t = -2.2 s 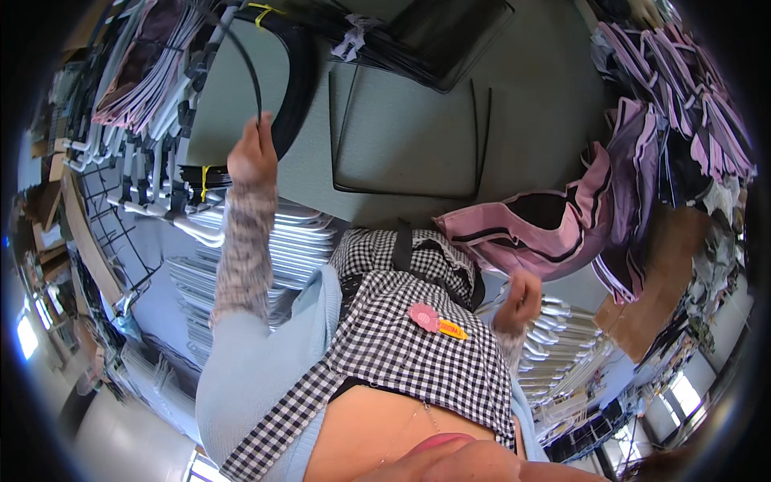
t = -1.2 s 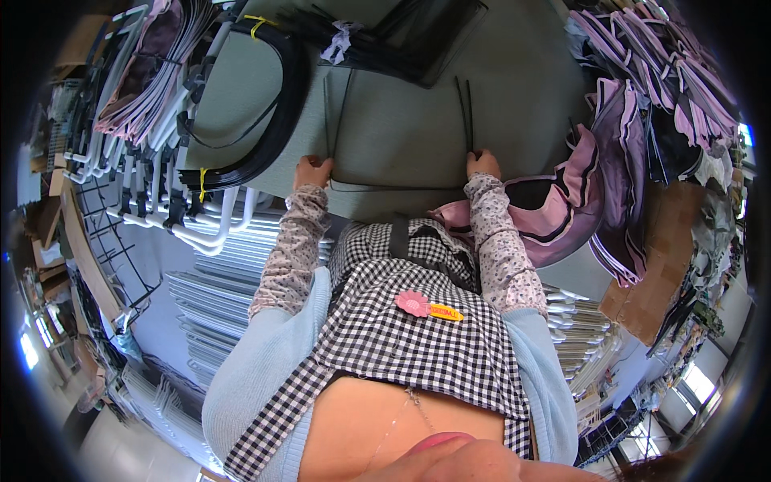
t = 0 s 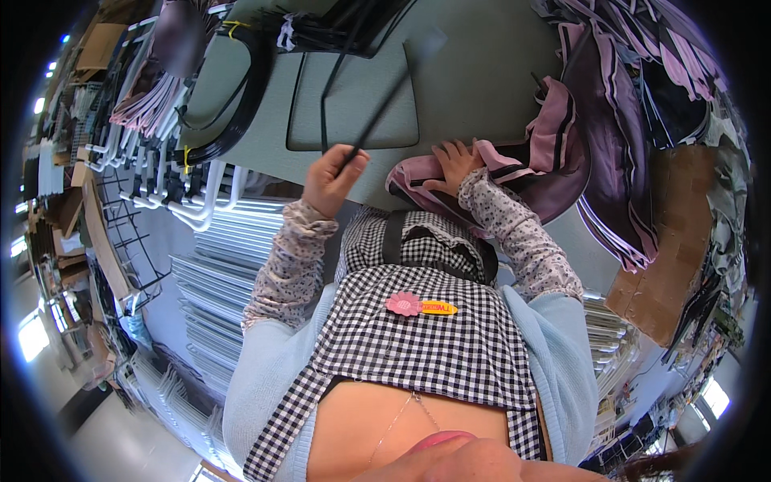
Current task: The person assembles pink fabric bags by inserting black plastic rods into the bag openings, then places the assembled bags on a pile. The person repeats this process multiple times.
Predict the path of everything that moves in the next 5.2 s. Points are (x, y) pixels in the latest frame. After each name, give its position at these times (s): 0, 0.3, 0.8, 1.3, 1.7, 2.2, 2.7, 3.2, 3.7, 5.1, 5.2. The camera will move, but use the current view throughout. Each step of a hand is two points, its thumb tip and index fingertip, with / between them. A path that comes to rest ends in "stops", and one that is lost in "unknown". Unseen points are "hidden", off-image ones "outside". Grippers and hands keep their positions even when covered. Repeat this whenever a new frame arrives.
pink fabric bag with black mesh: (518, 175) (510, 172) (496, 176) (479, 154) (496, 169) (511, 161) (504, 167) (506, 170) (508, 162) (475, 169) (486, 174)
U-shaped black plastic rod: (324, 127) (334, 152) (327, 151) (321, 115) (367, 78) (395, 101) (249, 171) (240, 166) (249, 115) (437, 75) (471, 69)
left hand: (359, 158)/(365, 158) (406, 188)/(410, 165) (393, 178)/(392, 169) (349, 145)/(352, 153) (371, 92)/(376, 101) (386, 125)/(402, 124) (291, 225)/(288, 210) (286, 230)/(280, 217) (349, 202)/(349, 184) (398, 70)/(357, 70) (416, 78)/(369, 74)
right hand: (426, 181)/(437, 148) (431, 164)/(441, 162) (436, 162)/(438, 139) (564, 125)/(559, 115) (627, 165)/(631, 158) (442, 167)/(459, 148) (501, 205)/(504, 189) (505, 210)/(495, 189) (381, 207)/(377, 184) (568, 226)/(592, 232) (607, 198)/(622, 209)

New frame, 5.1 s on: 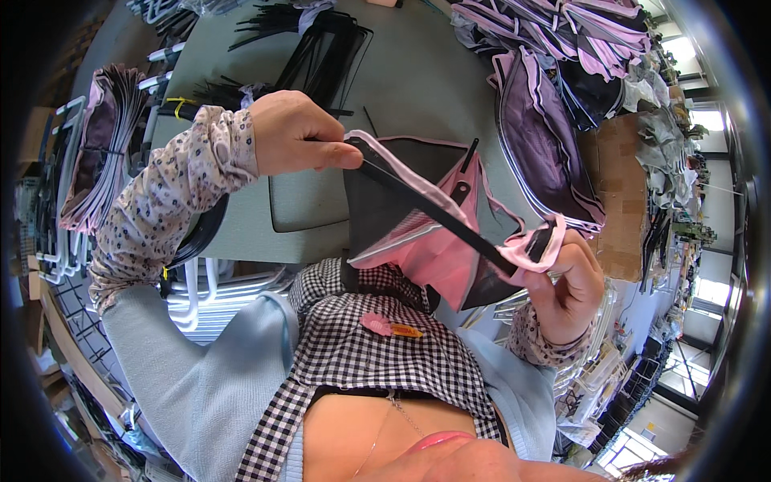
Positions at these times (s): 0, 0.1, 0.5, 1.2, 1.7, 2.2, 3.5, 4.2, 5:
pink fabric bag with black mesh: (430, 219) (439, 218) (469, 189) (525, 169) (456, 175) (494, 186) (467, 186) (452, 168) (437, 144)
U-shaped black plastic rod: (410, 196) (434, 191) (461, 233) hidden hidden hidden hidden hidden hidden
left hand: (356, 165)/(314, 164) (375, 173)/(328, 169) (424, 240)/(377, 244) (514, 153)/(527, 126) (431, 173)/(426, 169) (426, 201)/(357, 182) (364, 197)/(339, 201) (474, 289)/(472, 272) (380, 180)/(398, 175)
right hand: (520, 267)/(538, 266) (545, 230)/(559, 236) (502, 215)/(517, 216) (433, 211)/(447, 191) (265, 211)/(252, 186) (510, 168)/(506, 129) (507, 223)/(526, 194) (546, 191)/(529, 184) (485, 180)/(494, 171)

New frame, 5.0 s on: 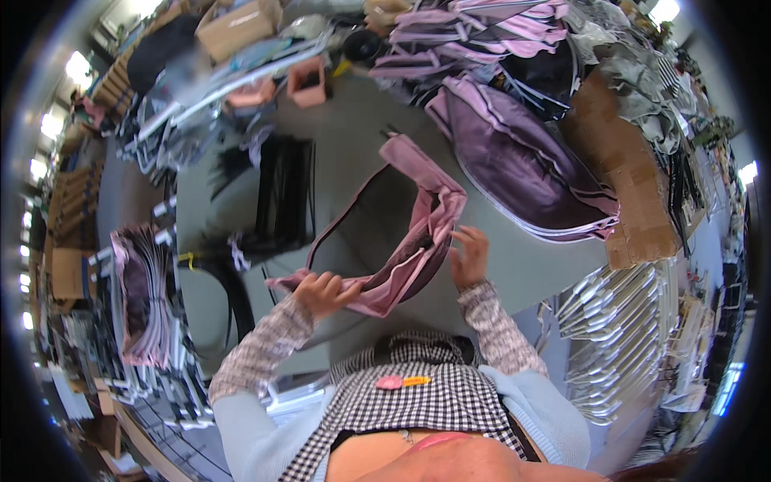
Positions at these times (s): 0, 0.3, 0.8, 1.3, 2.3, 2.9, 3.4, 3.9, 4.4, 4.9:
pink fabric bag with black mesh: (388, 235) (455, 49) outside (527, 1) outside (565, 11) (551, 41) stops
left hand: (348, 289)/(358, 282) (348, 124)/(343, 106) outside outside (408, 286)/(395, 271) (424, 283)/(413, 268) (430, 286)/(421, 272) (435, 286)/(428, 269) (414, 312)/(409, 294) (384, 314)/(375, 313)
right hand: (451, 247)/(456, 234) (518, 248)/(522, 240) (522, 250)/(522, 245) (515, 258)/(516, 254) (595, 35)/(585, 45) (606, 36)/(603, 39) (603, 24)/(611, 18) (561, 60)/(573, 49) (550, 194)/(552, 184) (551, 189)/(567, 176)

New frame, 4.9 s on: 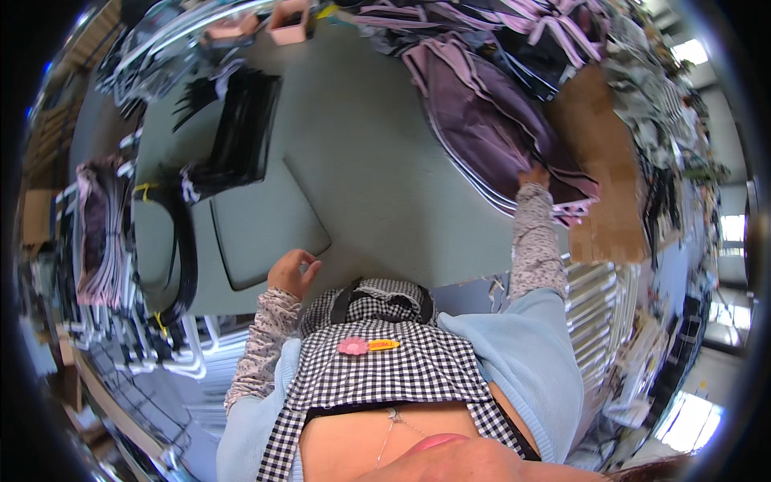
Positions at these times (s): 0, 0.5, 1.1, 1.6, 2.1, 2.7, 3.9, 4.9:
pink fabric bag with black mesh: (496, 127) (484, 132) (454, 188) (379, 158) (385, 145) (352, 163) (343, 157) (399, 173)
curved black plastic strip: (169, 277) (169, 277) (169, 277) (169, 277) (169, 277) (245, 251) (230, 183) (319, 252)
left hand: (317, 264)/(308, 261) (355, 281)/(349, 277) (402, 206)/(400, 205) (254, 156)/(262, 157) (198, 189)/(189, 189) (182, 290)/(185, 272) (351, 279)/(351, 273) (274, 286)/(291, 276)
right hand: (518, 170)/(537, 161) (505, 145)/(515, 131) (457, 217)/(477, 196) (520, 196)/(537, 180) (448, 246)/(453, 238) (384, 233)/(387, 233) (351, 226)/(354, 222) (449, 154)/(448, 145)

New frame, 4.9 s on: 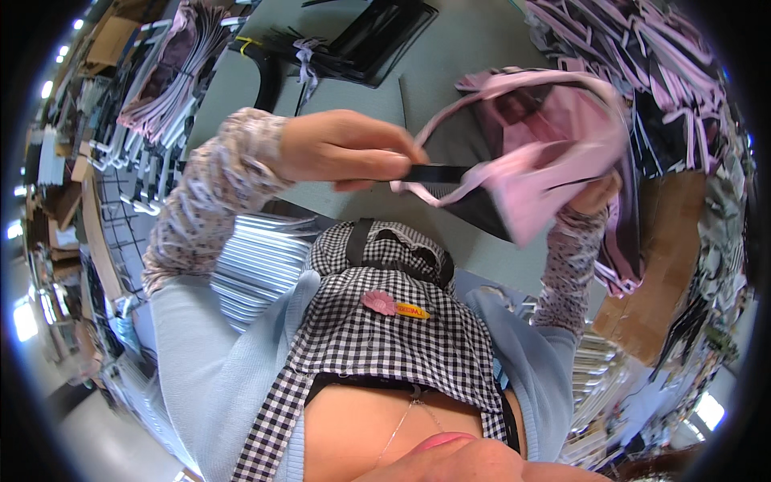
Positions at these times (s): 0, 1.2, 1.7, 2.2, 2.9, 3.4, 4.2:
pink fabric bag with black mesh: (536, 151) (624, 123) (504, 165) (476, 183) (476, 183) (490, 176) (442, 172)
U-shaped black plastic rod: (351, 185) (351, 185) (351, 185) (348, 186) (302, 167) (325, 118) (342, 125)
left hand: (396, 173)/(409, 177) (543, 95)/(524, 104) (310, 74)/(305, 76) (290, 146)/(293, 145) (217, 123)/(233, 120) (292, 132)/(297, 134) (337, 185)/(344, 157)
right hand: (586, 161)/(584, 154) (612, 194)/(640, 190) (496, 217)/(537, 210) (477, 154)/(487, 134) (516, 91)/(498, 83) (418, 226)/(413, 206) (419, 190)/(416, 142)

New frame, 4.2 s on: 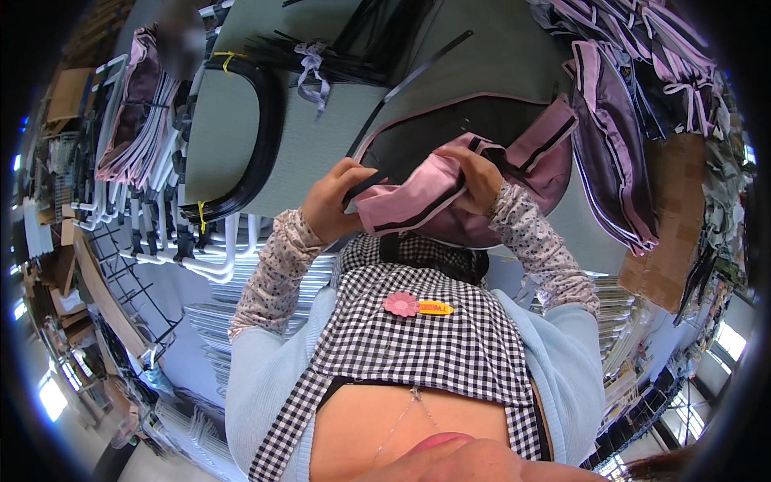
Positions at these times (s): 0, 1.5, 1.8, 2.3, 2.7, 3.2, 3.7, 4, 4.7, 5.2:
pink fabric bag with black mesh: (470, 171) (465, 161) (475, 155) (472, 159) (460, 160) (461, 155) (473, 166) (463, 158) (548, 155) (470, 140)
U-shaped black plastic rod: (361, 139) (340, 142) (241, 207) (262, 207) (260, 204) (354, 213) (438, 186) (438, 209) hidden hidden
left hand: (373, 205)/(377, 176) (307, 157)/(326, 151) (305, 239)/(300, 233) (316, 250)/(310, 243) (333, 248)/(322, 244) (324, 241)/(328, 242) (363, 185)/(336, 195) (413, 233)/(358, 220) (342, 191)/(498, 104) (456, 196)/(467, 167)
right hand: (448, 191)/(443, 145) (435, 179)/(444, 165) (472, 190)/(475, 179) (483, 198)/(479, 184) (437, 214)/(436, 200) (447, 191)/(451, 182) (543, 208)/(553, 207) (470, 203)/(479, 194) (413, 213)/(406, 184) (266, 218)/(251, 205)

